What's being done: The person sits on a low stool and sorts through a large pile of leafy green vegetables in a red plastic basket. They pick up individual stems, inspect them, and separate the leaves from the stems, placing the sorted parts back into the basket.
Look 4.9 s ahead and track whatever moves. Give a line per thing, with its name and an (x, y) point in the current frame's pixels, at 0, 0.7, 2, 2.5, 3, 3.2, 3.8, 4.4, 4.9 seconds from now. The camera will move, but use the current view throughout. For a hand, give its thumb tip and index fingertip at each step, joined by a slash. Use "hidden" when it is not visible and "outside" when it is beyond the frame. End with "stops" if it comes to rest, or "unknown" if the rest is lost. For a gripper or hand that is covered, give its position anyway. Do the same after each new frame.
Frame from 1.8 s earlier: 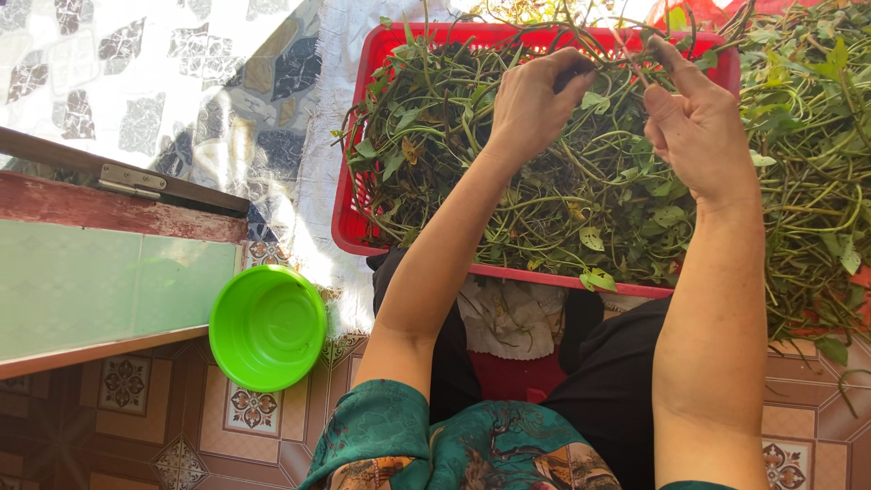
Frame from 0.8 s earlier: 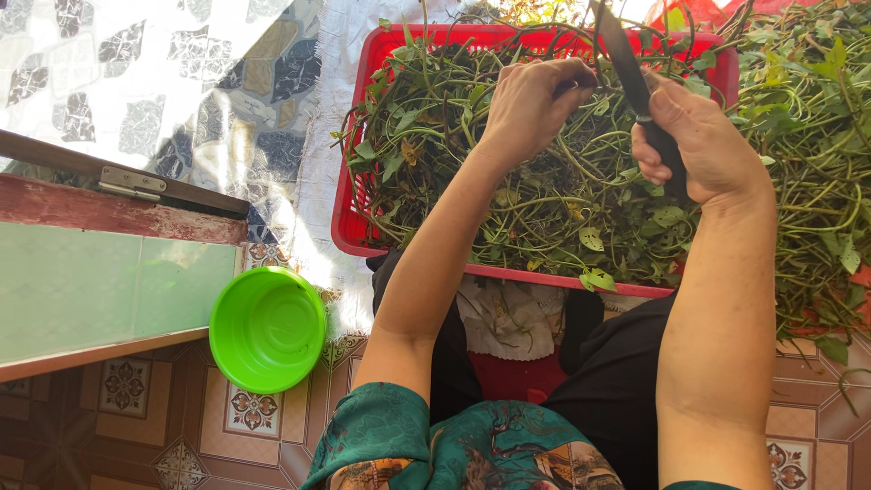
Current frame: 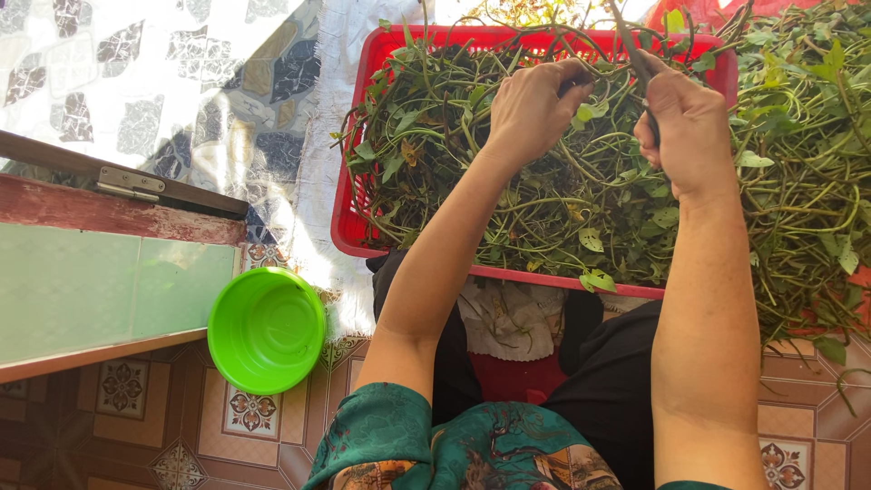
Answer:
black-handled knife: (640, 71) (676, 56) (616, 76) (645, 62) (672, 49) (679, 53) (629, 114) (627, 144) (598, 159)
thin green vine stem: (612, 75) (634, 83) (627, 79) hidden hidden hidden hidden hidden hidden
left hand: (586, 88)/(585, 79) (587, 102)/(591, 96) (607, 89)/(619, 71) (503, 95)/(499, 72) (522, 67)/(521, 72) (567, 65)/(571, 67) (529, 136)/(537, 129) (554, 129)/(554, 123) (550, 142)/(548, 124)
right hand: (657, 73)/(640, 78) (673, 70)/(669, 60) (623, 92)/(627, 84) (773, 68)/(813, 46) (672, 83)/(709, 37) (673, 67)/(712, 39) (616, 84)/(605, 88) (611, 95)/(611, 117) (568, 114)/(562, 122)

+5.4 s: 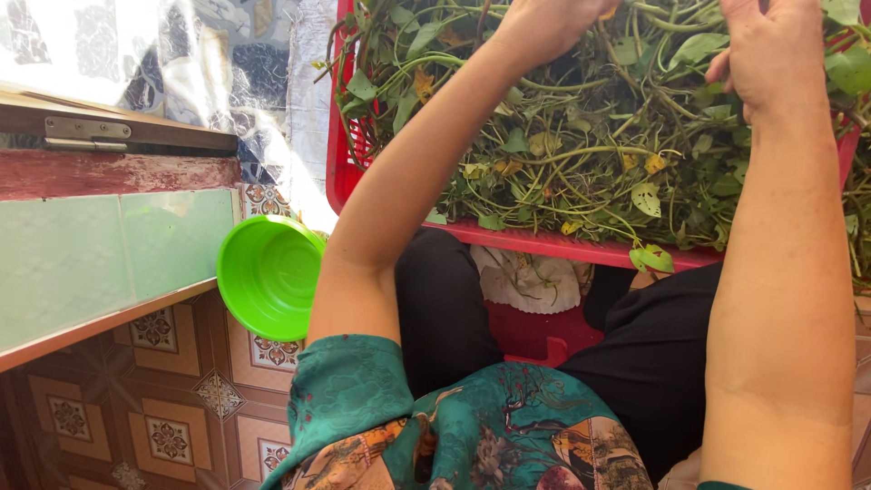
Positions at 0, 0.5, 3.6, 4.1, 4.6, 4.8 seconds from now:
right hand: outside (687, 9)/(684, 24) outside/(721, 0) outside outside outside

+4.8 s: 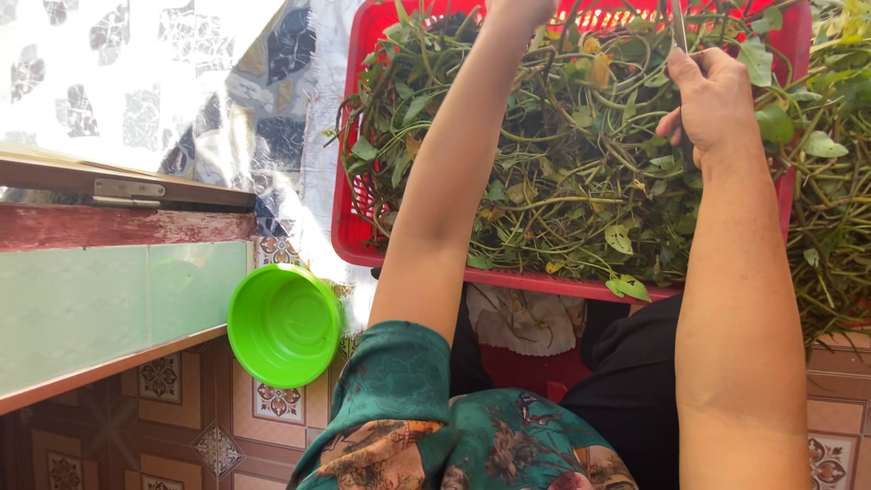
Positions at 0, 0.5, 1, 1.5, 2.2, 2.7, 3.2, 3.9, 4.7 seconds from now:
black-handled knife: (679, 38) (695, 26) (761, 52) (749, 57) (736, 28) (707, 16) (684, 31) (820, 2) (602, 72)
long branching leafy vine: (558, 61) (574, 87) (578, 86) (624, 37) (636, 27) outside (615, 7) (644, 11) (633, 6)
left hand: outside/(533, 6) (563, 40)/(545, 38) (563, 5)/outside (607, 2)/outside (582, 34)/(580, 40) (550, 22)/(557, 34) (541, 23)/(547, 59) (542, 30)/(553, 57) (579, 44)/(595, 46)
right hand: (676, 46)/(670, 70) (693, 34)/(682, 53) (772, 24)/(747, 36) (803, 41)/(752, 2) (728, 34)/(717, 7) (724, 50)/(721, 12) (687, 69)/outside (791, 23)/(782, 13) (606, 104)/(657, 4)

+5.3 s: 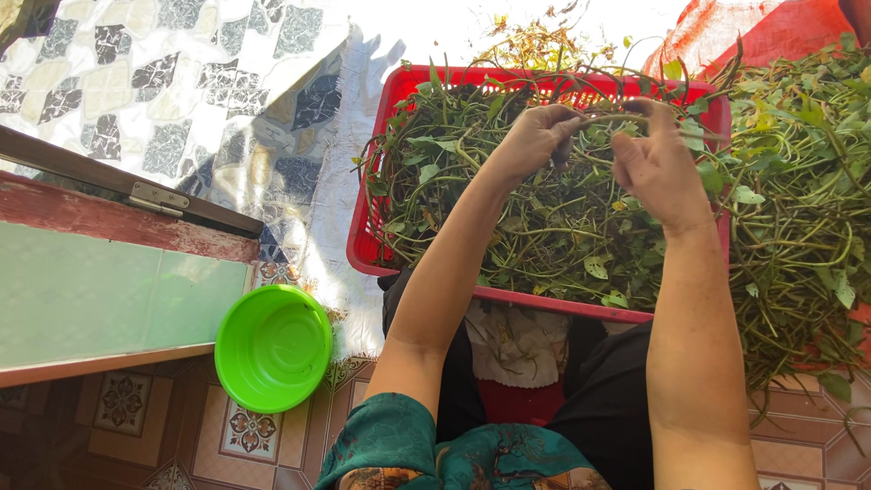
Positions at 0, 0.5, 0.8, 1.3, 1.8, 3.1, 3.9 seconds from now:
black-handled knife: (615, 120) (649, 87) (818, 75) (690, 94) (628, 102) (760, 79) (599, 102)
long branching leafy vine: (599, 117) (616, 124) (617, 137) (619, 122) (607, 114) (547, 118) (564, 131)
left hand: (577, 122)/(586, 124) (580, 152)/(581, 160) (597, 151)/(595, 154) (561, 138)/(565, 136) (567, 125)/(572, 129) (520, 121)/(518, 122) (529, 139)/(526, 141)
right hand: (618, 133)/(627, 108) (659, 111)/(677, 111) (779, 89)/(802, 74) (671, 108)/(684, 108) (636, 125)/(658, 116) (756, 97)/(791, 72) (615, 126)/(611, 107)

